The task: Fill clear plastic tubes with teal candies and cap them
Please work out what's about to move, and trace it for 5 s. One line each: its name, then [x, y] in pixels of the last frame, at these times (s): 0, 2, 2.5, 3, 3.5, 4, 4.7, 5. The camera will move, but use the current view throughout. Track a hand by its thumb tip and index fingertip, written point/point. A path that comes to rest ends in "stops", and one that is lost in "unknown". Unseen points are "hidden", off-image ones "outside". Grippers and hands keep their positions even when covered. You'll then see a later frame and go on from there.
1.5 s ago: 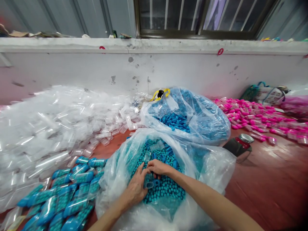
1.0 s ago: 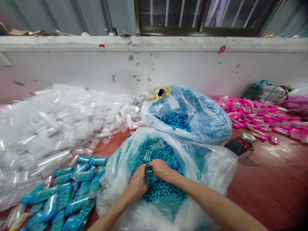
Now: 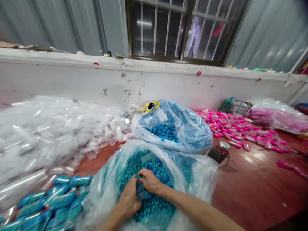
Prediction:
clear plastic tube: hidden hidden hidden [139, 187] [146, 190] [141, 194] [139, 197] [145, 202]
left hand: [137, 198]/[140, 182] [141, 202]/[141, 176] [146, 193]/[143, 178] [148, 185]/[145, 173] [148, 202]/[138, 175] [145, 202]/[138, 179] [137, 205]/[135, 192] [146, 211]/[148, 202]
right hand: [141, 180]/[136, 179] [169, 167]/[168, 165] [154, 163]/[151, 167] [140, 180]/[137, 173] [150, 178]/[149, 174] [140, 178]/[138, 176] [154, 212]/[152, 208] [157, 204]/[157, 204]

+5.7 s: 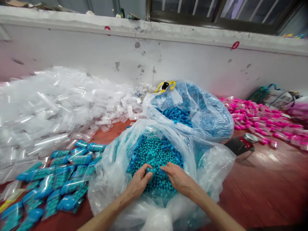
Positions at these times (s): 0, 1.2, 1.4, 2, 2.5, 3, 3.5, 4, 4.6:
clear plastic tube: [151, 173] [152, 178] [153, 176] [155, 186] [93, 165] hidden hidden hidden hidden
blue plastic cap: [162, 169] [154, 172] [154, 169] [153, 174] [102, 160] hidden hidden hidden hidden
clear plastic tube: hidden hidden hidden hidden [150, 165] [148, 165] [151, 165] [150, 168] [151, 176]
left hand: [153, 172]/[153, 172] [157, 174]/[157, 169] [156, 175]/[156, 162] [159, 174]/[159, 173] [104, 163]/[102, 154] [147, 170]/[147, 162] [149, 171]/[150, 168] [152, 173]/[152, 173] [156, 171]/[154, 163]
right hand: [165, 171]/[158, 172] [162, 168]/[159, 160] [158, 170]/[153, 168] [152, 196]/[151, 168] [163, 169]/[160, 162] [167, 153]/[164, 155] [164, 163]/[164, 162] [167, 168]/[164, 172] [159, 167]/[157, 173]

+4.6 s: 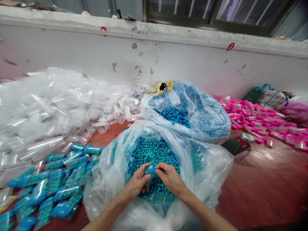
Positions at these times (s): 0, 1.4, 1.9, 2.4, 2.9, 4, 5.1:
clear plastic tube: [149, 178] [153, 183] [152, 185] hidden hidden hidden hidden
clear plastic tube: hidden hidden hidden [148, 162] [149, 165] [152, 171] [153, 179]
blue plastic cap: hidden hidden hidden hidden hidden [157, 164] [156, 170]
left hand: [154, 174]/[152, 165] [156, 173]/[156, 167] [153, 175]/[155, 173] [115, 164]/[114, 157] [149, 169]/[150, 163] [155, 169]/[155, 168] [157, 173]/[156, 167]
right hand: [157, 169]/[155, 175] [149, 192]/[151, 163] [149, 196]/[149, 169] [178, 163]/[173, 156] [170, 168]/[169, 167] [161, 166]/[155, 168] [162, 167]/[160, 161]

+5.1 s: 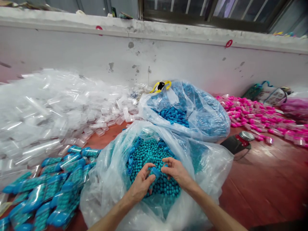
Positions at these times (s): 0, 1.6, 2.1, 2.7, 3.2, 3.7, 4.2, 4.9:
clear plastic tube: hidden hidden [149, 161] [150, 164] [149, 171] [151, 171] [152, 173] [152, 178]
blue plastic cap: hidden hidden hidden hidden hidden [166, 151] [154, 164] [155, 168]
left hand: [156, 174]/[155, 168] [127, 165]/[127, 156] [148, 164]/[148, 157] [152, 164]/[150, 163] [155, 163]/[151, 168] [155, 164]/[154, 164] [156, 168]/[155, 159] [157, 169]/[155, 161]

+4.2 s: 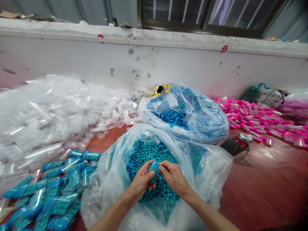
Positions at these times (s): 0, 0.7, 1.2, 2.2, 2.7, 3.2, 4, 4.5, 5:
clear plastic tube: [153, 176] [152, 180] [151, 182] [153, 186] hidden hidden hidden hidden hidden
blue plastic cap: [154, 166] [155, 171] [154, 173] [150, 175] hidden hidden hidden hidden hidden
clear plastic tube: hidden hidden hidden hidden hidden hidden [148, 162] [151, 169] [151, 173]
blue plastic cap: hidden hidden hidden hidden hidden hidden [159, 154] [156, 159] [154, 164]
left hand: [157, 170]/[155, 162] [157, 171]/[155, 164] [155, 174]/[154, 168] [157, 176]/[156, 173] [106, 160]/[103, 151] [150, 164]/[150, 159] [150, 163]/[152, 163] [151, 164]/[153, 164] [155, 168]/[154, 160]
right hand: [160, 167]/[157, 171] [161, 171]/[157, 176] [161, 173]/[156, 163] [147, 196]/[149, 168] [165, 154]/[159, 148] [162, 160]/[157, 158] [158, 157]/[156, 158] [158, 155]/[156, 157] [158, 163]/[156, 171]

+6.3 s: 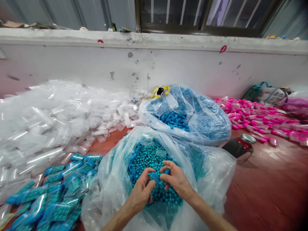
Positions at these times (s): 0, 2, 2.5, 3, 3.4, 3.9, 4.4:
left hand: [157, 180]/[156, 175] [117, 181]/[121, 171] [141, 197]/[146, 193] [156, 191]/[162, 179] [144, 160]/[145, 149] [155, 172]/[155, 176] [159, 163]/[159, 163]
right hand: [160, 177]/[161, 164] [137, 159]/[135, 159] [171, 187]/[168, 189] [164, 179]/[161, 175] [175, 160]/[169, 159] [155, 174]/[149, 168] [163, 152]/[161, 153]

